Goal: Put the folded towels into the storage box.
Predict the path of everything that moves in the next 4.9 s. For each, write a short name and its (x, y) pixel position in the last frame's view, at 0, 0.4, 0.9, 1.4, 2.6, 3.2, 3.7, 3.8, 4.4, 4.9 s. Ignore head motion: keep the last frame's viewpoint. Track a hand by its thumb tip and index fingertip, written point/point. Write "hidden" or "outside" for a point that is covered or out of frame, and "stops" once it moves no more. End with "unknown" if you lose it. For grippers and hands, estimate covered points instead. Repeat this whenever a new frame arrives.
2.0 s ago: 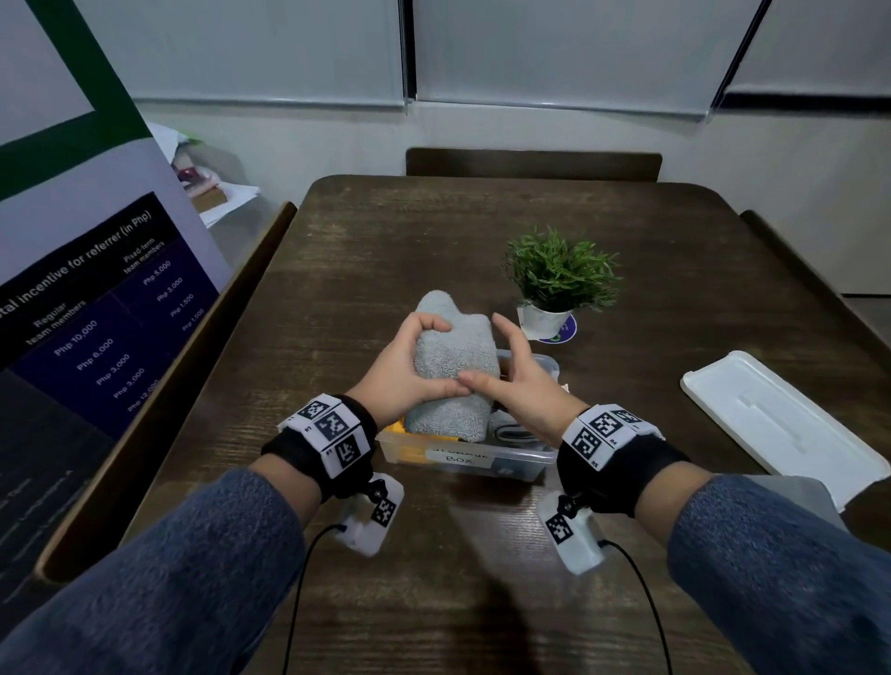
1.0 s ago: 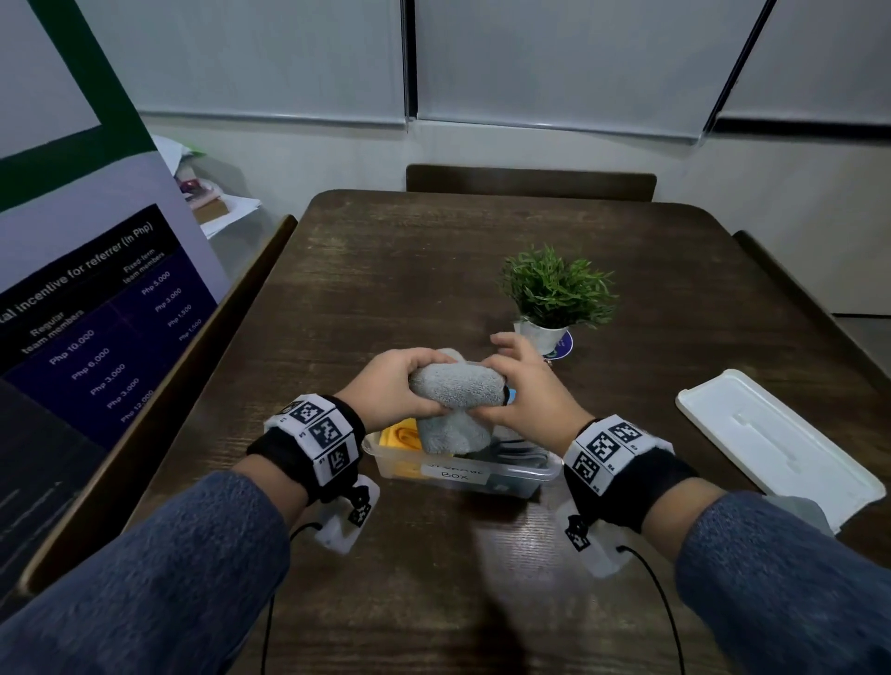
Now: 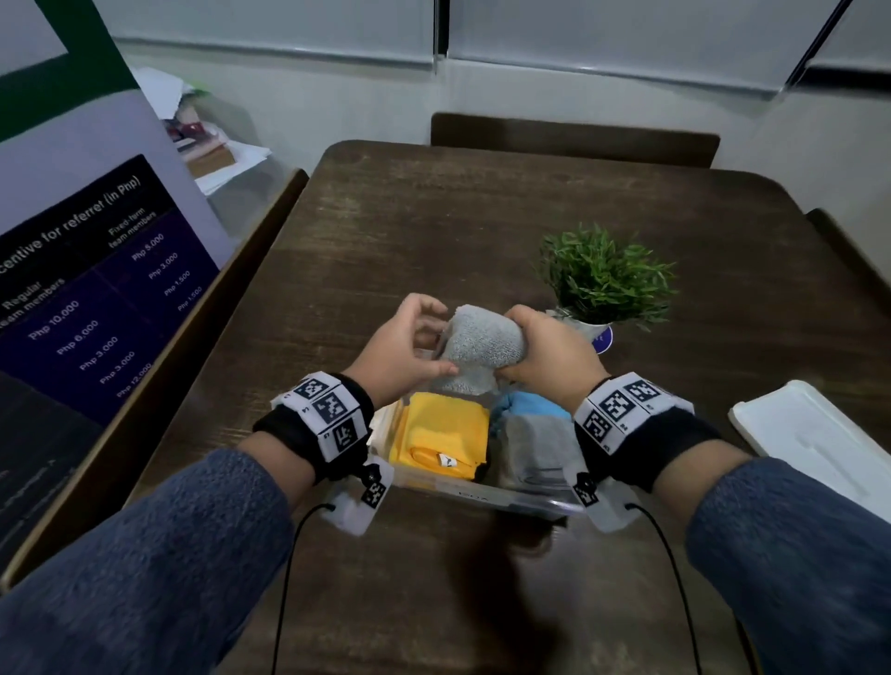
gray towel: (482, 345) (463, 359) (452, 391) (437, 387) (435, 384) (450, 384) stops
left hand: (461, 372)/(446, 318) (440, 386)/(423, 338) (435, 433)/(439, 364) (423, 456)/(413, 436) (434, 439)/(412, 435) (578, 501)/(555, 494) (778, 594)/(725, 554) (804, 617)/(746, 576) (859, 638)/(833, 607) (832, 609)/(832, 577)
right hand: (496, 375)/(500, 336) (480, 372)/(482, 343) (450, 413)/(452, 375) (441, 396)/(436, 377) (428, 409)/(438, 363) (633, 508)/(661, 465) (812, 625)/(864, 589) (810, 641)/(838, 604) (852, 638)/(876, 565) (864, 634)/(827, 554)

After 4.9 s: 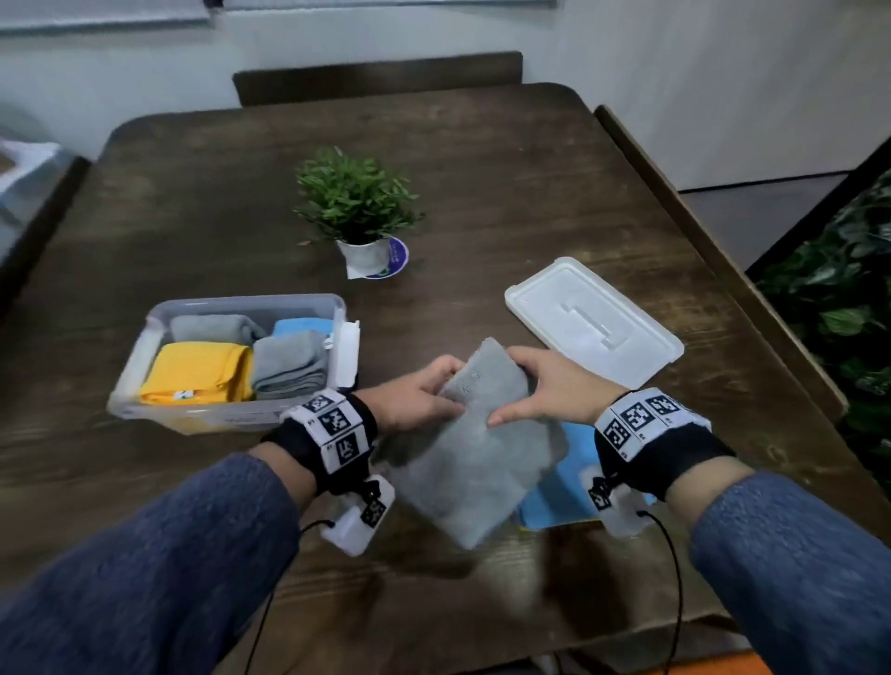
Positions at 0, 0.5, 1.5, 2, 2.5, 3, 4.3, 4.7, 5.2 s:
gray towel: (473, 445) (269, 553) (259, 562) (287, 559) (206, 417) (213, 358) (246, 375) (214, 362) (225, 363)
left hand: (471, 413)/(471, 389) (221, 547)/(225, 532) (221, 594)/(225, 576) (248, 575)/(233, 530) (143, 422)/(165, 393) (178, 363)/(148, 336) (213, 389)/(191, 375) (177, 357)/(157, 372) (341, 341)/(325, 347)
right hand: (489, 424)/(484, 375) (315, 502)/(312, 485) (329, 575)/(323, 555) (329, 542)/(340, 492) (271, 405)/(283, 373) (249, 354)/(272, 325) (266, 386)/(273, 350) (236, 365)/(247, 345) (421, 384)/(452, 354)

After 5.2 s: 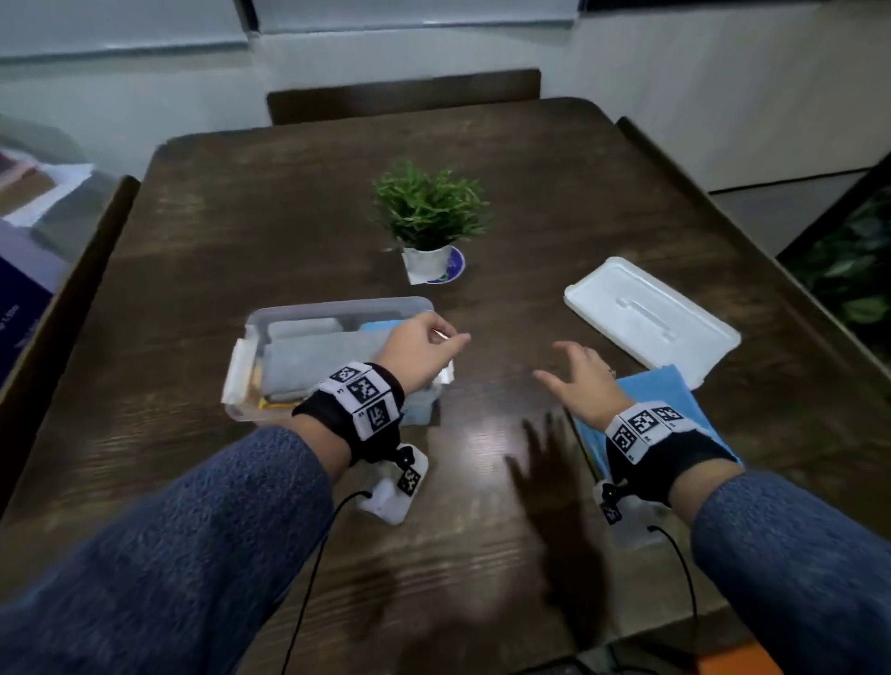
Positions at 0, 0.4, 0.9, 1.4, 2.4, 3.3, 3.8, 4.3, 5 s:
blue towel: (657, 411) (629, 445) (639, 445) (643, 449) (539, 407) (401, 505) (409, 523) (397, 497) (347, 355)
left hand: (470, 335)/(455, 341) (604, 411)/(580, 403) (626, 410)/(615, 402) (628, 405)/(615, 386) (519, 430)/(505, 418) (349, 494)/(342, 486) (359, 531)/(335, 502) (348, 507)/(326, 490) (307, 355)/(282, 336)
right hand: (535, 374)/(554, 347) (636, 428)/(673, 396) (646, 425)/(682, 370) (634, 403)/(637, 380) (564, 367)/(557, 351) (423, 487)/(447, 468) (428, 533)/(452, 528) (423, 496)/(432, 461) (368, 346)/(379, 318)

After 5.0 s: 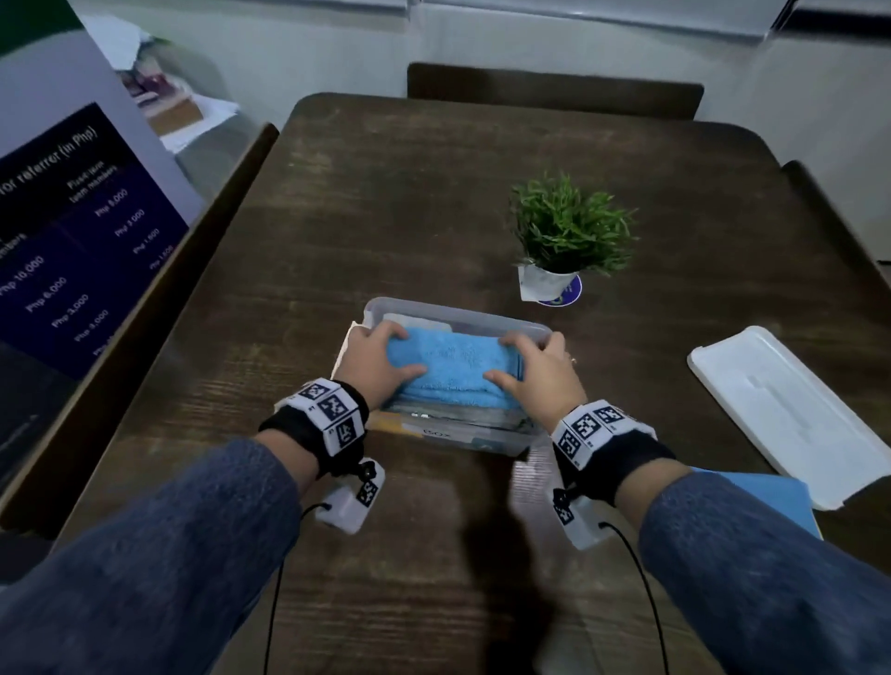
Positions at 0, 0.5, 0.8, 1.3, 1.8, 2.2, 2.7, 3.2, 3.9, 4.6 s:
blue towel: (452, 367) (444, 383) (441, 385) (439, 385) (458, 370) stops
blue towel: (768, 497) (768, 497) (768, 497) (768, 497) (768, 497) (768, 497) (742, 545) (746, 551) (727, 550) (492, 593)
left hand: (425, 366)/(403, 337) (424, 392)/(406, 358) (421, 393)/(402, 360) (418, 388)/(401, 357) (438, 335)/(428, 328) (621, 427)/(603, 415) (726, 549)/(682, 523) (734, 550)/(690, 525) (721, 544)/(701, 538) (478, 549)/(487, 526)
right hand: (488, 373)/(503, 343) (476, 406)/(484, 362) (471, 404)/(478, 362) (469, 402)/(474, 360) (508, 381)/(517, 341) (683, 462)/(713, 435) (762, 550)/(810, 531) (765, 559)/(804, 535) (746, 563)/(806, 519) (522, 568)/(524, 526)

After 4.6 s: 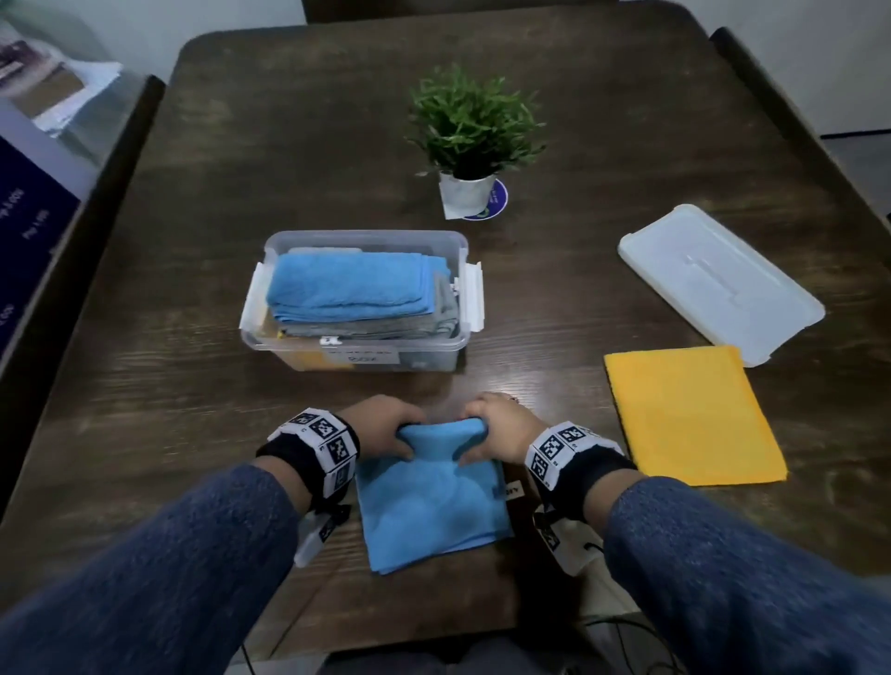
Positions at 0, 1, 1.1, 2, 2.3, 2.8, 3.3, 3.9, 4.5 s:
blue towel: (433, 494) (421, 500) (424, 501) (349, 196) (361, 243) (369, 267) (367, 264) (373, 273) (368, 252)
left hand: (412, 456)/(422, 436) (389, 498)/(375, 456) (386, 506)/(370, 474) (277, 157)/(250, 153) (325, 234)/(303, 220) (333, 252)/(318, 253) (361, 322)/(349, 262) (360, 319)/(353, 268) (413, 219)/(416, 201)
right hand: (458, 466)/(460, 430) (440, 493)/(460, 458) (451, 493)/(459, 445) (400, 171)/(419, 157) (393, 236)/(410, 221) (405, 250)/(415, 260) (372, 313)/(395, 255) (374, 317)/(397, 266) (451, 280)/(473, 234)

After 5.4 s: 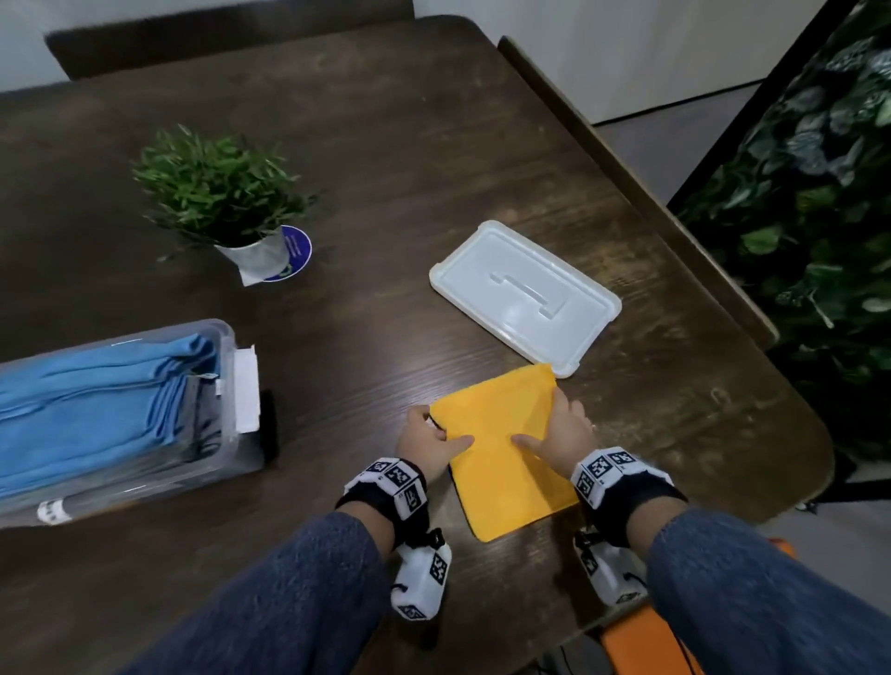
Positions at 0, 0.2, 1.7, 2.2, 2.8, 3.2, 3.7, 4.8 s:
yellow towel: (504, 450) (476, 458) (293, 590) (315, 586) outside (50, 390) (83, 403) outside
left hand: (469, 435)/(432, 412) (428, 445)/(402, 417) (242, 569)/(231, 575) (278, 607)/(245, 589) outside (50, 401)/(15, 364) (103, 452)/(62, 383) (214, 281)/(203, 264)
right hand: (510, 436)/(554, 386) (496, 439)/(537, 389) (326, 595)/(325, 563) (349, 580)/(360, 521) (105, 354)/(121, 319) (105, 372)/(132, 329) (130, 431)/(165, 360) (296, 329)/(336, 285)

